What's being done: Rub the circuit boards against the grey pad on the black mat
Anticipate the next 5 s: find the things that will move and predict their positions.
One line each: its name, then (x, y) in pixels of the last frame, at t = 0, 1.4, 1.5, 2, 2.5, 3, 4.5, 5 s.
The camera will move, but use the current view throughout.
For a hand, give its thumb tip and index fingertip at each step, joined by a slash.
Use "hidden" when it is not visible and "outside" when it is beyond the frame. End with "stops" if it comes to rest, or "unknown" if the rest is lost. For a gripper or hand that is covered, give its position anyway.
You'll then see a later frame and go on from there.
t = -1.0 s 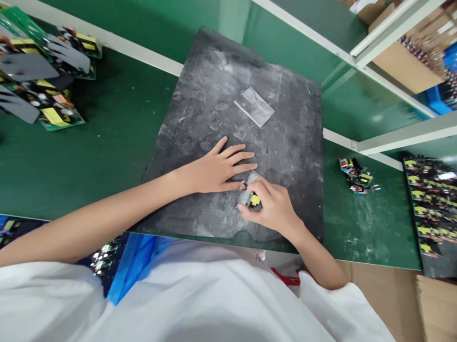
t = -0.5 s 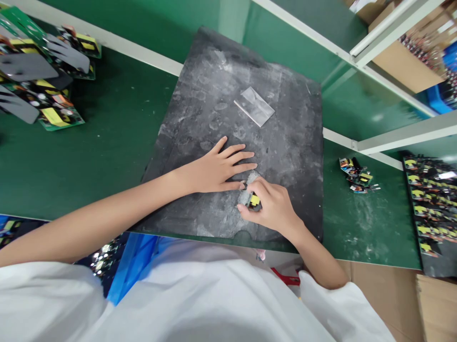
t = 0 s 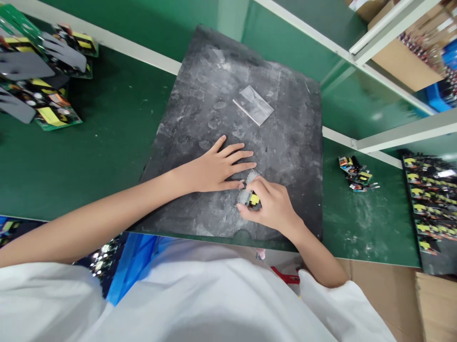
small green circuit board with yellow transformer: (254, 199) (248, 208) (240, 223) (240, 218) (261, 205) (312, 192) (238, 219) (244, 215)
right hand: (240, 202)/(249, 197) (233, 214)/(240, 206) (230, 220)/(237, 212) (226, 225)/(232, 214) (253, 214)/(259, 204) (341, 193)/(315, 185) (224, 221)/(237, 208) (226, 224)/(238, 210)

